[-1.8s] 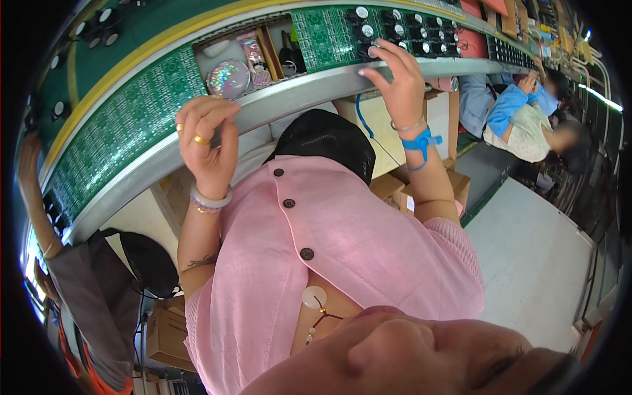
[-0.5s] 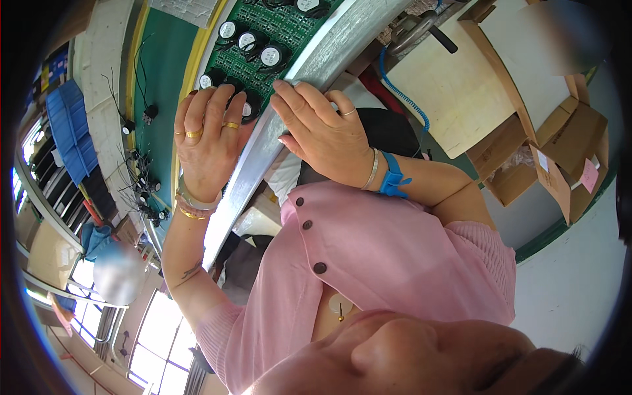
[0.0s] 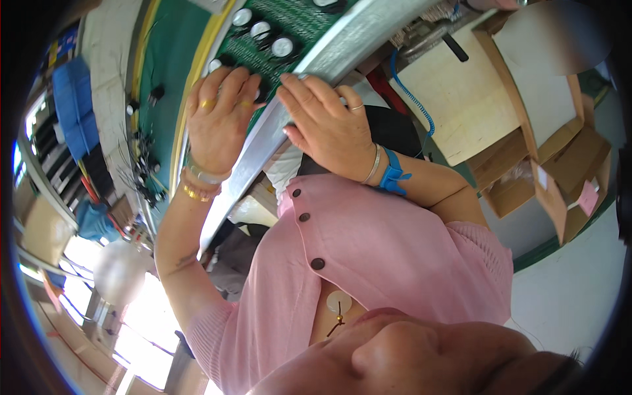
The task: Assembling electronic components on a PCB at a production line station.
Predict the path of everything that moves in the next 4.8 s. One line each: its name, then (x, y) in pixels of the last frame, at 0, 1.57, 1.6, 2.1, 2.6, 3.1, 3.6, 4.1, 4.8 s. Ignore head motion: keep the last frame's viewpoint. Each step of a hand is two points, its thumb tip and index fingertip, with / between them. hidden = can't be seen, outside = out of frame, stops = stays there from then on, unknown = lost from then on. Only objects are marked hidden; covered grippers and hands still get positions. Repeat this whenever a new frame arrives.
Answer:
black round buzzer with white top: hidden (234, 184) (232, 163) (238, 71) (239, 72) (239, 70) (236, 73) (232, 70) (210, 103)
left hand: (255, 106)/(259, 78) (246, 202)/(220, 179) (242, 199)/(216, 183) (230, 201)/(207, 197) (233, 201)/(208, 198) (234, 198)/(210, 195) (238, 196)/(214, 192) (241, 193)/(218, 189) (167, 173)/(157, 174)
right hand: (293, 131)/(284, 97) (248, 185)/(227, 180) (245, 166)/(223, 160) (247, 80)/(228, 71) (246, 80)/(227, 72) (244, 79)/(230, 70) (239, 79)/(228, 72) (235, 77)/(223, 68) (249, 188)/(232, 184)

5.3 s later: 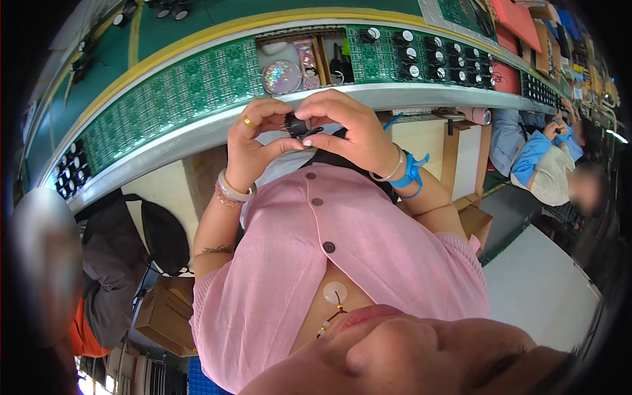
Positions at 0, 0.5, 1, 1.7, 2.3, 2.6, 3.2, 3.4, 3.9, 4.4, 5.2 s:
black round buzzer with white top: (297, 124) (386, 60) (387, 59) (477, 70) stops
black round buzzer with white top: hidden hidden hidden hidden hidden hidden (204, 114) (230, 123) (304, 150) (381, 93) (380, 73)
left hand: (303, 144)/(290, 108) (279, 120)/(281, 113) (280, 129)/(285, 123) (282, 100)/(299, 81) (176, 53)/(170, 32) (124, 44)/(110, 40) (216, 113)/(209, 90) (250, 109)/(259, 90) (296, 172)/(302, 128) (274, 150)/(253, 97) (193, 124)/(188, 110)
right hand: (309, 143)/(300, 114) (381, 71)/(390, 57) (377, 65)/(386, 53) (407, 76)/(391, 54) outside (331, 52)/(324, 35) (215, 144)/(173, 127) (246, 151)/(207, 135) (309, 178)/(288, 154) (372, 118)/(380, 98) (361, 71)/(367, 56)

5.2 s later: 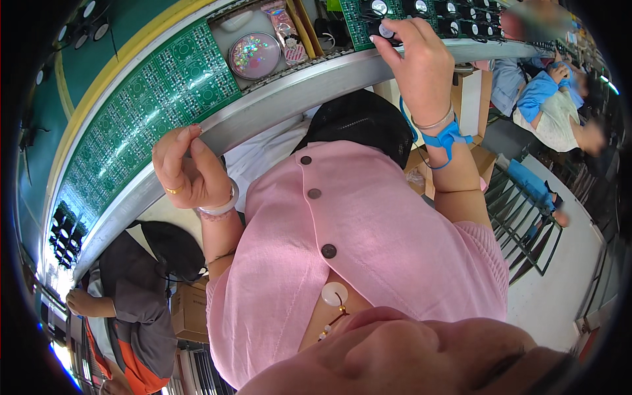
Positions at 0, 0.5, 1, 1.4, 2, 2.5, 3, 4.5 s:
black round buzzer with white top: (387, 32) (485, 43) stops
black round buzzer with white top: hidden hidden hidden hidden (64, 57) (256, 122) (438, 39) (429, 3)
long green circuit board panel: (138, 109) (138, 109) (124, 114) (228, 50) (313, 19) stops
left hand: (194, 139)/(185, 129) (143, 153)/(128, 144) (102, 205)/(85, 199) (178, 146)/(150, 124) unknown
right hand: (380, 39)/(388, 23) (291, 100)/(292, 58) (402, 20)/(401, 13) (434, 29)/(432, 19) (329, 130)/(322, 122) (265, 120)/(232, 93) (434, 42)/(430, 20) (448, 27)/(462, 8)

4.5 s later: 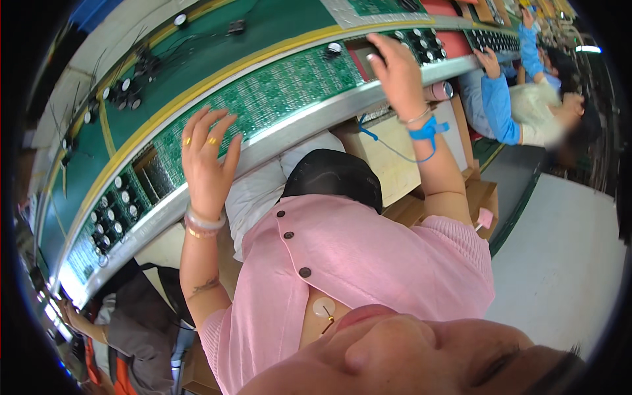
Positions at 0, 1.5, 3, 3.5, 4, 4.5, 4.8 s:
black round buzzer with white top: (236, 28) (223, 34) (263, 157) (304, 158) (309, 146) (303, 148) (305, 158)
left hand: (236, 133)/(234, 115) (234, 37)/(223, 17) (271, 144)/(291, 140) (305, 164)/(313, 159) (317, 161)/(313, 156) (298, 143)/(303, 147) (304, 163)/(311, 160)
right hand: (364, 64)/(365, 40) (315, 118)/(325, 88) (318, 134)/(323, 130) (320, 132)/(330, 125) (317, 143)/(317, 148) (319, 162)/(321, 130) (315, 171)/(309, 154)

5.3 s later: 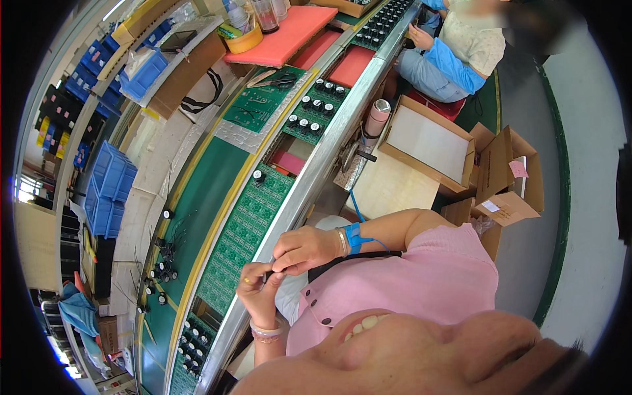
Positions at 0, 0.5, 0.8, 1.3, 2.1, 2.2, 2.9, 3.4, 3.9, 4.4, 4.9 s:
black round buzzer with white top: (270, 275) (274, 264) (272, 267) (279, 259) (276, 179) (281, 177) (277, 181) (277, 180) (275, 179) (269, 181) (269, 181)
black round buzzer with white top: (167, 213) (167, 213) (167, 213) (167, 213) hidden hidden hidden hidden hidden hidden (241, 232)
left hand: (279, 272)/(275, 268) (277, 270)/(267, 257) (280, 272)/(260, 260) (288, 267)/(269, 255) (274, 255)/(260, 249) (281, 260)/(273, 257) (287, 264)/(281, 261) (287, 265)/(283, 262) (282, 262)/(281, 258) (174, 210)/(168, 211) (247, 238)/(246, 228)
right hand: (288, 274)/(275, 272) (278, 260)/(268, 254) (276, 263)/(270, 259) (287, 259)/(272, 248) (287, 185)/(274, 174) (292, 182)/(279, 172) (289, 184)/(275, 179) (287, 184)/(274, 177) (284, 184)/(274, 175) (271, 239)/(256, 229) (254, 218)/(241, 213)

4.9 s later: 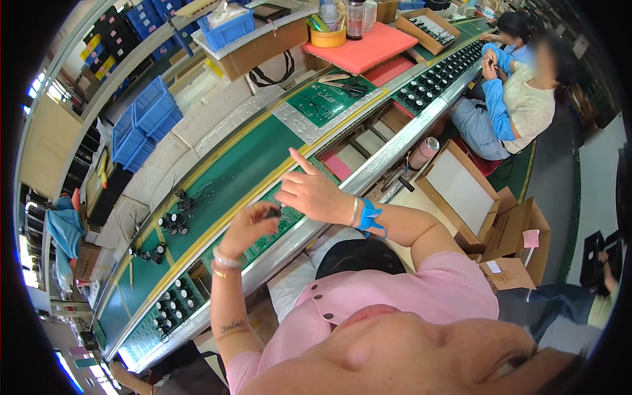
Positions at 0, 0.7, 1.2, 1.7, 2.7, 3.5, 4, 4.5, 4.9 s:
black round buzzer with white top: (272, 212) (284, 288) (278, 304) (278, 297) (270, 312) (279, 318) (270, 295) (299, 265) (310, 190)
left hand: (275, 220)/(275, 210) (294, 267)/(306, 257) (298, 281)/(296, 272) (306, 275)/(301, 271) (301, 281)/(303, 277) (293, 283)/(302, 274) (301, 280)/(287, 268) (318, 275)/(306, 240) (267, 266)/(268, 260)
right hand: (289, 203)/(279, 195) (307, 217)/(308, 215) (282, 246)/(283, 242) (293, 259)/(305, 255) (292, 276)/(288, 268) (298, 281)/(285, 277) (294, 268)/(288, 266) (326, 277)/(311, 262) (335, 190)/(330, 177)

